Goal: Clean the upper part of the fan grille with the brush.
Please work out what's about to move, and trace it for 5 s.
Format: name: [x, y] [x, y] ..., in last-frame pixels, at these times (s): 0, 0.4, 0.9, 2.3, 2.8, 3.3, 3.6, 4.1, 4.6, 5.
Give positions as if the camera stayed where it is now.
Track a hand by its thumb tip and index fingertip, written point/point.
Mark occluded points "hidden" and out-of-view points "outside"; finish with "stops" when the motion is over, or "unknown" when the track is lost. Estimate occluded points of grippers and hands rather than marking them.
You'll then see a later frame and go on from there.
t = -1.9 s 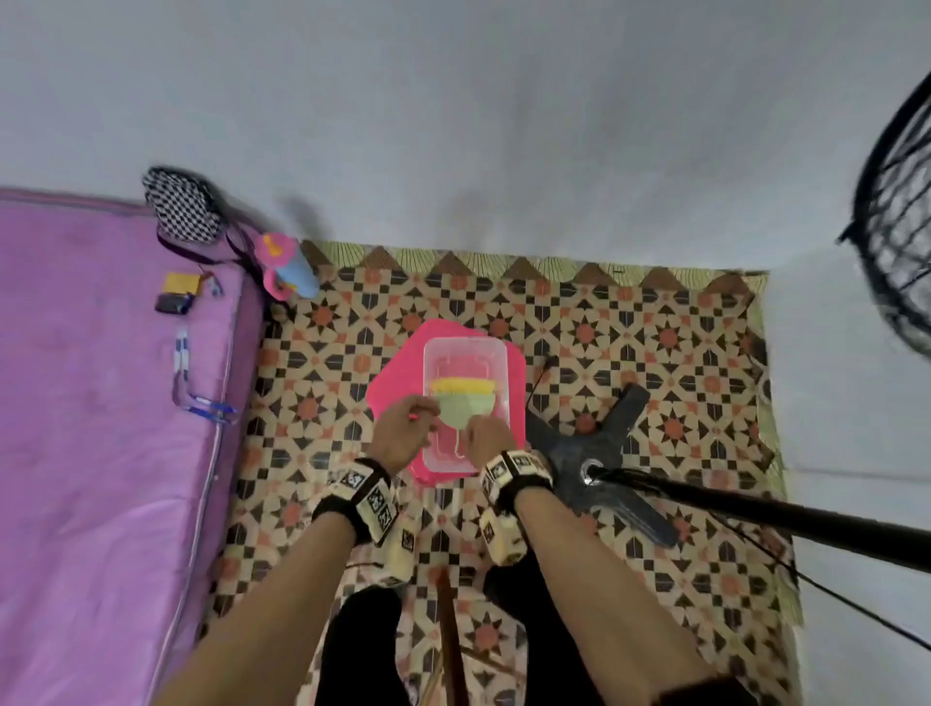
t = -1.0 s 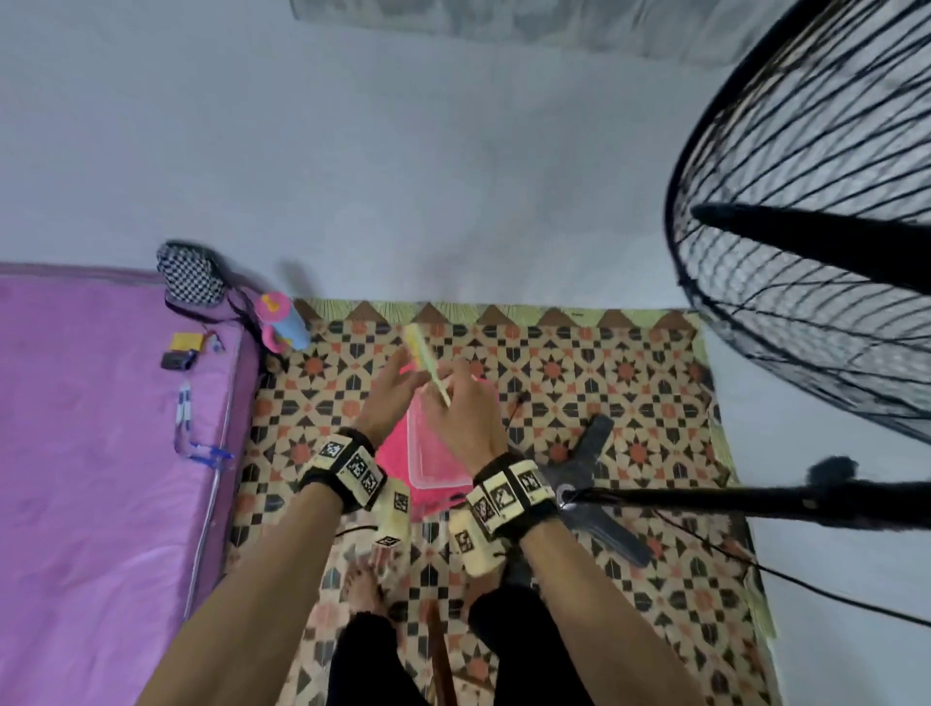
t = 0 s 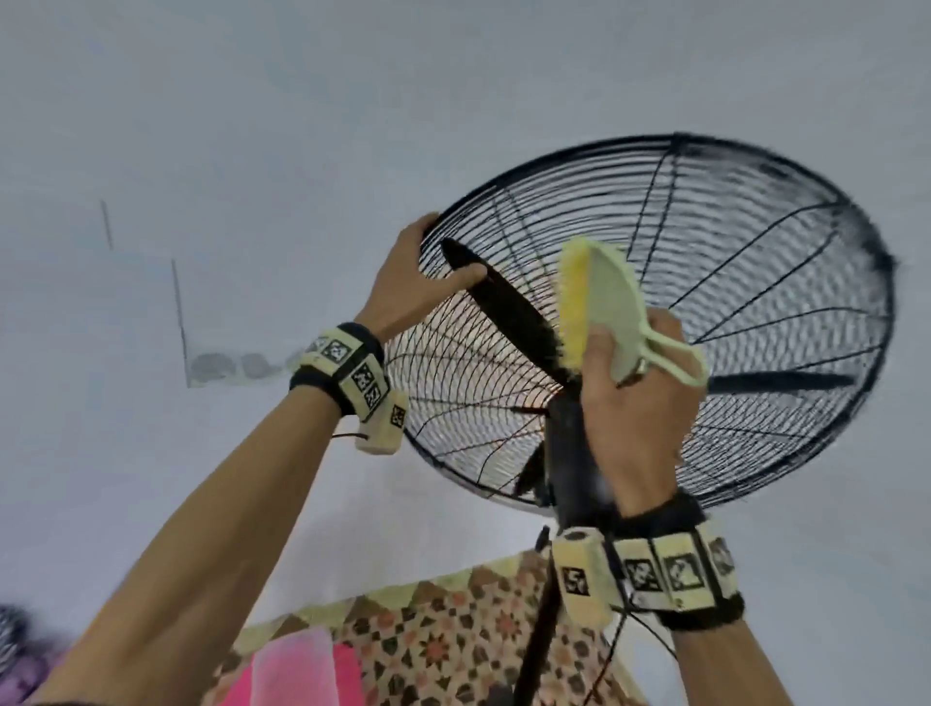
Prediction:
pale green brush with yellow bristles: [605, 309] [725, 182] [681, 133] [712, 125] [691, 128] [522, 217] [619, 179] [556, 236] [631, 240] [654, 254]
left hand: [480, 266]/[436, 218] [492, 267]/[435, 220] [539, 250]/[502, 188] [528, 291]/[470, 210] [534, 293]/[473, 208] [527, 290]/[469, 219] [532, 292]/[471, 215] [534, 292]/[463, 214] [531, 293]/[465, 216] [543, 290]/[464, 216]
right hand: [602, 328]/[613, 326] [725, 186]/[713, 209] [684, 149]/[692, 135] [697, 168]/[760, 82] [693, 161]/[724, 88] [554, 269]/[550, 212] [621, 229]/[643, 171] [541, 320]/[542, 284] [612, 304]/[617, 287] [624, 319]/[635, 322]

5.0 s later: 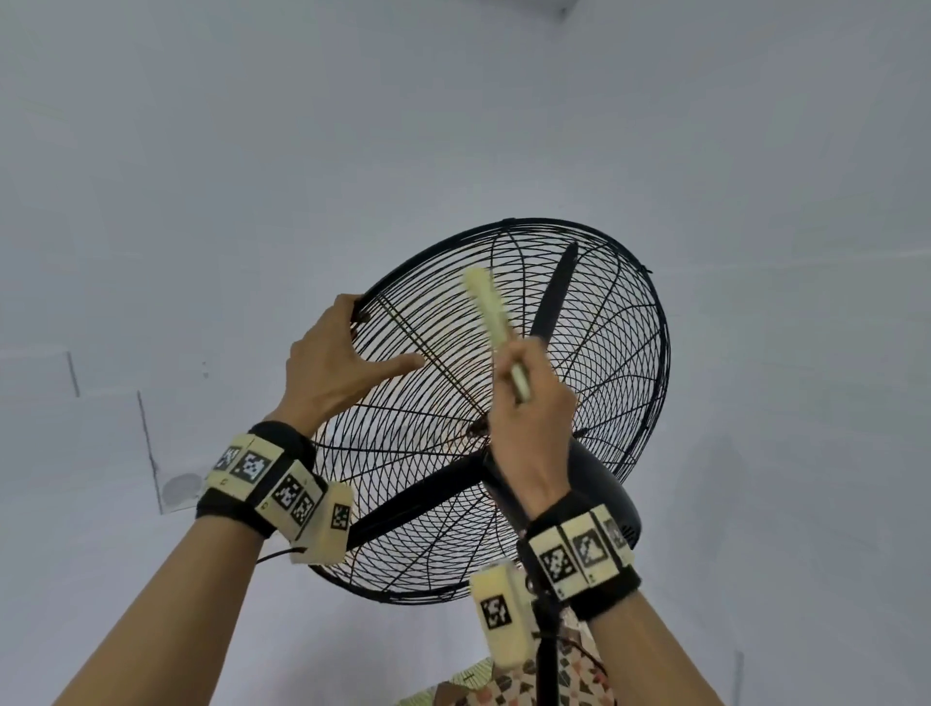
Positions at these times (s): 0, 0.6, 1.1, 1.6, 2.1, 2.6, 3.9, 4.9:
pale green brush with yellow bristles: [492, 313] [451, 360] [462, 356] [527, 359] [509, 362] [465, 389] [506, 390] [489, 414]
right hand: [495, 365]/[496, 366] [459, 420]/[457, 424] [478, 405]/[478, 413] [516, 405]/[528, 414] [506, 395]/[517, 369] [472, 420]/[475, 391] [524, 433]/[529, 399] [511, 451]/[509, 427]

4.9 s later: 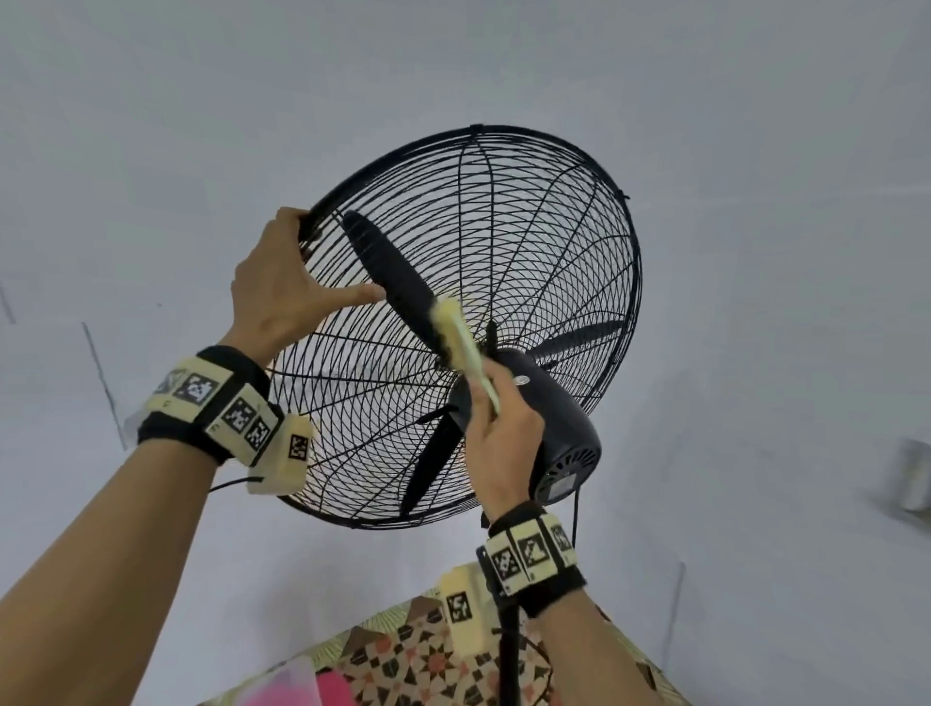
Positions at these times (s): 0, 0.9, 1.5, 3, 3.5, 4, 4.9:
pale green brush with yellow bristles: [460, 341] [501, 352] [479, 367] [321, 197] [317, 212] [342, 176] [377, 256]
right hand: [481, 378]/[480, 355] [517, 365]/[545, 337] [495, 382]/[519, 350] [338, 159]/[347, 42] [328, 175]/[327, 144] [347, 143]/[344, 110] [399, 294]/[397, 250]

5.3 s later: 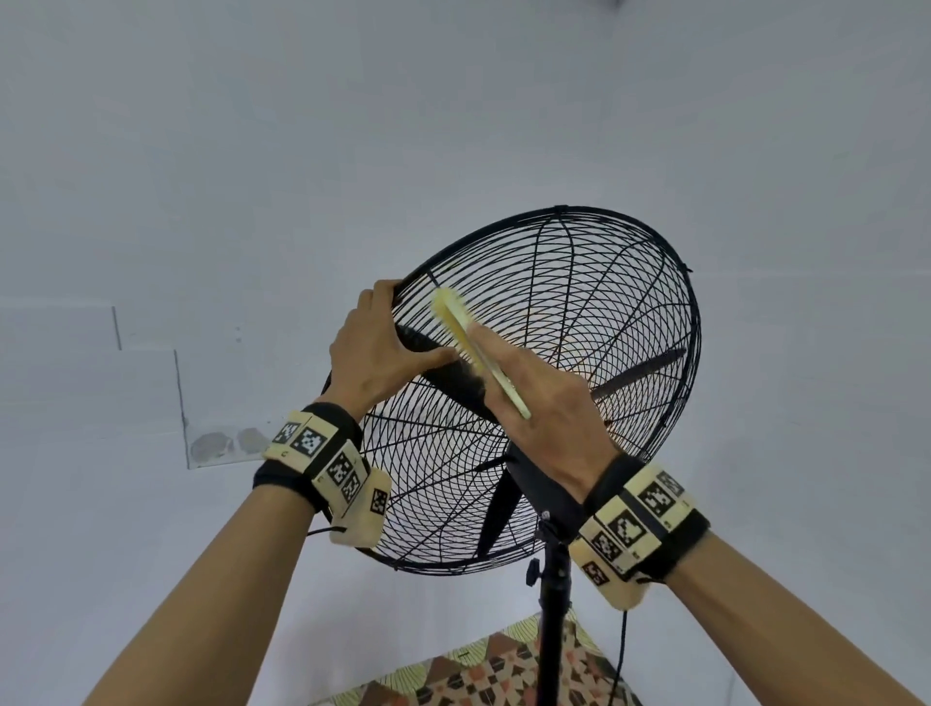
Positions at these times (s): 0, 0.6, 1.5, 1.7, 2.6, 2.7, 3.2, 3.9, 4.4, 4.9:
pale green brush with yellow bristles: [463, 329] [494, 369] [517, 393] [535, 400] [521, 394] [498, 379] [483, 379] [459, 295] [425, 287] [359, 348]
left hand: [458, 349]/[401, 289] [458, 357]/[397, 291] [455, 357]/[397, 290] [457, 358]/[400, 291] [455, 359]/[396, 292] [456, 359]/[397, 293] [432, 373]/[383, 302] [397, 437]/[342, 377] [402, 441]/[342, 383] [397, 432]/[355, 393]
right hand: [488, 380]/[485, 324] [507, 426]/[502, 370] [526, 444]/[528, 399] [537, 443]/[548, 404] [526, 440]/[528, 410] [503, 428]/[503, 395] [499, 429]/[498, 398] [477, 307]/[506, 278] [437, 344]/[418, 289] [378, 376]/[353, 356]

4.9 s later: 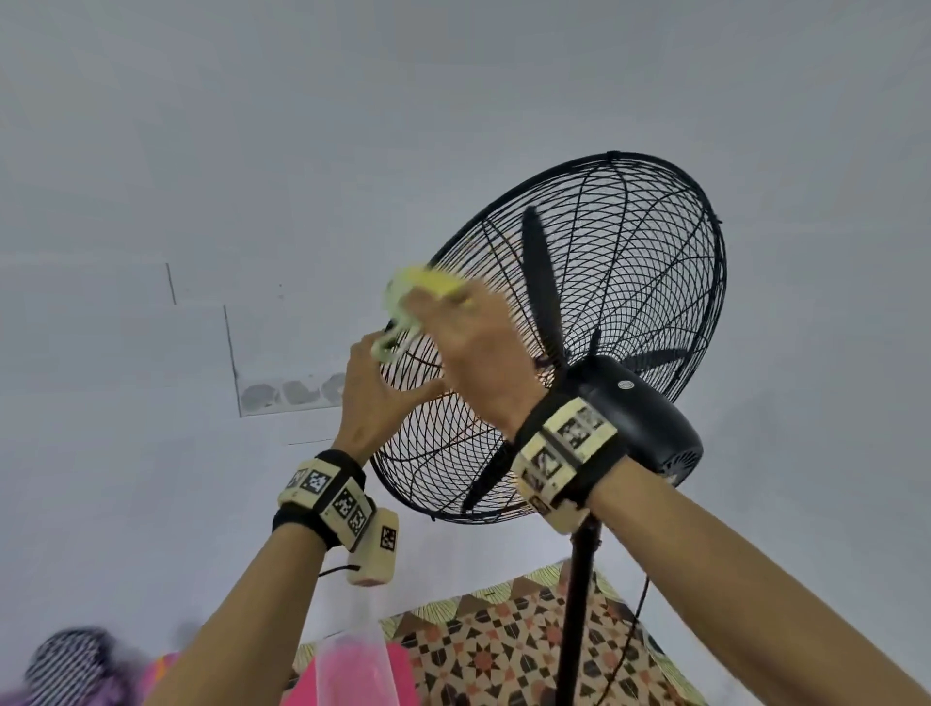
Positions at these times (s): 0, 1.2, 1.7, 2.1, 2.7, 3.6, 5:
pale green brush with yellow bristles: [417, 293] [405, 363] [429, 342] [451, 360] [493, 291] [546, 298] [498, 349]
left hand: [448, 375]/[406, 340] [434, 359]/[399, 347] [451, 372]/[392, 316] [450, 378]/[392, 317] [450, 377]/[394, 315] [458, 307]/[419, 274] [461, 278]/[435, 293]
right hand: [435, 319]/[412, 300] [428, 384]/[401, 352] [467, 365]/[442, 324] [479, 385]/[463, 354] [511, 332]/[513, 299] [570, 329]/[574, 317] [501, 404]/[504, 362]

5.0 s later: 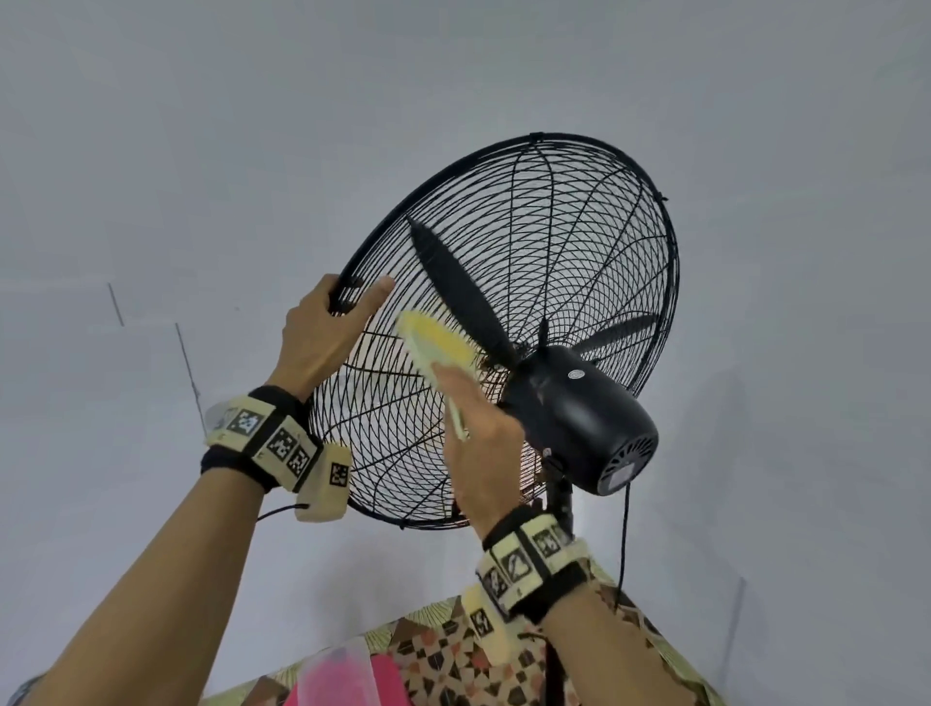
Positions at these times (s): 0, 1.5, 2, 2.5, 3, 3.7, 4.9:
pale green brush with yellow bristles: [436, 351] [479, 349] [452, 388] [502, 353] [489, 363] [525, 378] [342, 371]
left hand: [387, 278]/[368, 296] [403, 291]/[373, 286] [397, 297]/[368, 289] [399, 297]/[370, 283] [401, 296]/[370, 282] [402, 297]/[371, 280] [370, 386]/[344, 358]
right hand: [445, 408]/[443, 364] [484, 399]/[486, 364] [477, 431]/[469, 398] [514, 404]/[517, 370] [503, 411]/[501, 378] [530, 395]/[563, 356] [366, 366]/[367, 339]

